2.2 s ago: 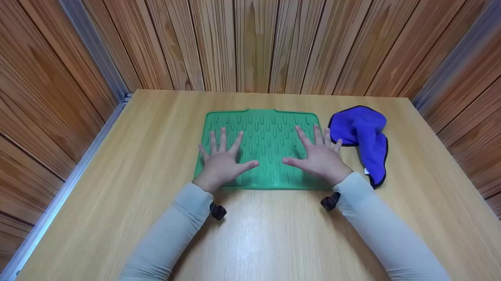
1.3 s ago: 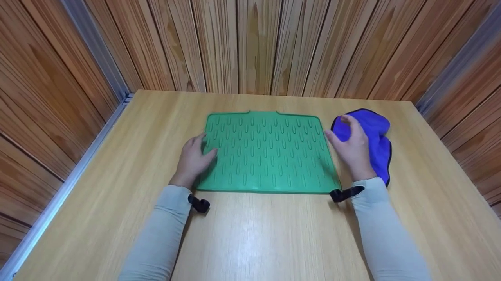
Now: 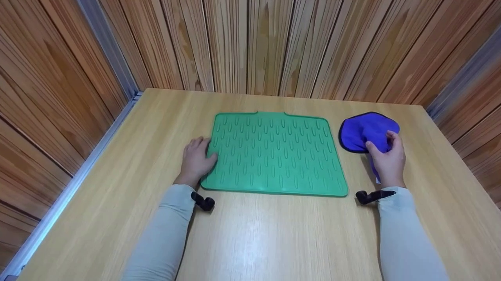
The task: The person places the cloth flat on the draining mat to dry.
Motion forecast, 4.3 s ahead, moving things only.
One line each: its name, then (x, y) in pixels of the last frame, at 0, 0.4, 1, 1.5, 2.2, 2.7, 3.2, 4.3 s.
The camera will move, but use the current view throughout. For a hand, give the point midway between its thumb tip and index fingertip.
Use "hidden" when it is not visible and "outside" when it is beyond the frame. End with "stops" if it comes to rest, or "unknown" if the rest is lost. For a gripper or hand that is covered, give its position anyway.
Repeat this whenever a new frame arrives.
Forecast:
blue cloth with black trim: (373, 136) (373, 135) (367, 138) (365, 139) (367, 142) (369, 143) (370, 141) (362, 137)
right hand: (383, 136) (384, 138) (377, 146) (375, 150) (383, 145) (383, 136) (382, 129) (375, 121)

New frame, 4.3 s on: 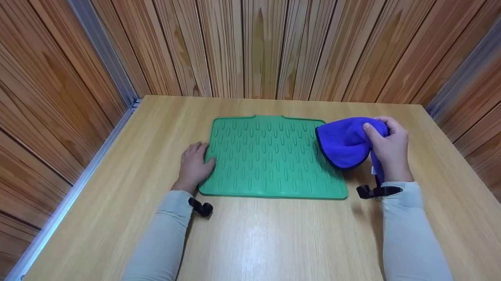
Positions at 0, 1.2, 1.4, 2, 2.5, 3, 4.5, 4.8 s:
blue cloth with black trim: (350, 141) (336, 144) (335, 144) (326, 146) (322, 147) (319, 148) (313, 151) (312, 152)
right hand: (372, 122) (355, 125) (352, 125) (341, 128) (337, 129) (333, 129) (324, 133) (323, 134)

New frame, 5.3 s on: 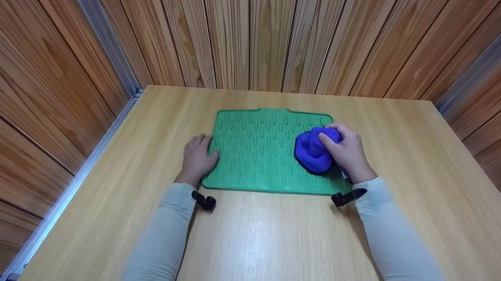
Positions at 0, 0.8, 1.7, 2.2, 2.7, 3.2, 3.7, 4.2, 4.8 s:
blue cloth with black trim: (316, 149) (312, 151) (305, 148) (293, 146) (281, 148) (281, 153) (281, 154) (284, 154) (290, 153)
right hand: (326, 133) (319, 138) (311, 134) (300, 130) (292, 130) (291, 136) (290, 139) (293, 137) (311, 128)

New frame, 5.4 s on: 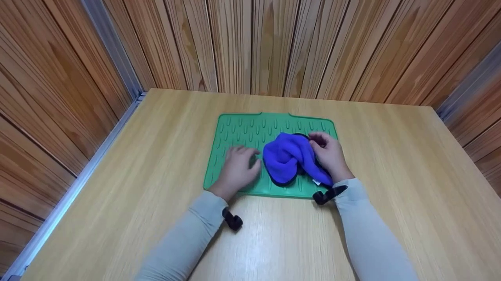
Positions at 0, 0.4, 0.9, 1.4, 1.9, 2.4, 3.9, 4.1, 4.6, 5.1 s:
left hand: (263, 156) (280, 163) (288, 170) (286, 168) (281, 168) (255, 158) stops

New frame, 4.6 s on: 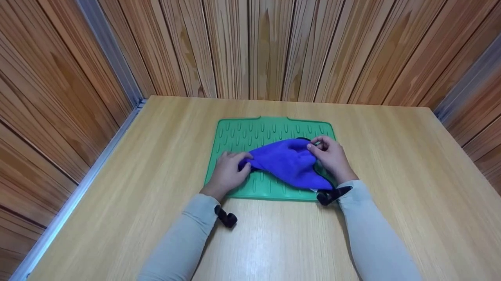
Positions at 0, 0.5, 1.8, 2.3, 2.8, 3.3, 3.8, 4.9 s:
left hand: (256, 161) (254, 161) (253, 161) (247, 159) (248, 157) (247, 159) (247, 161) (239, 167)
right hand: (313, 145) (313, 145) (313, 147) (339, 144) (333, 150) (333, 162) (331, 166) (325, 168)

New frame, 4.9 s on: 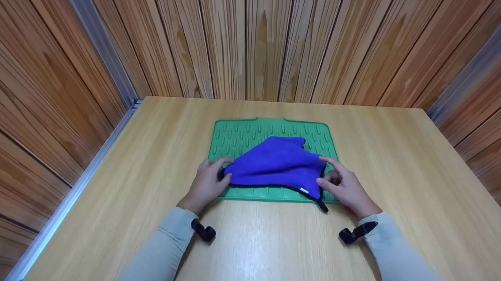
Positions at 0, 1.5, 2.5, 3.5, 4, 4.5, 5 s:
left hand: (236, 168) (233, 179) (246, 160) (241, 155) (245, 158) (247, 160) (235, 153)
right hand: (322, 169) (323, 177) (320, 150) (319, 149) (317, 151) (317, 154) (327, 148)

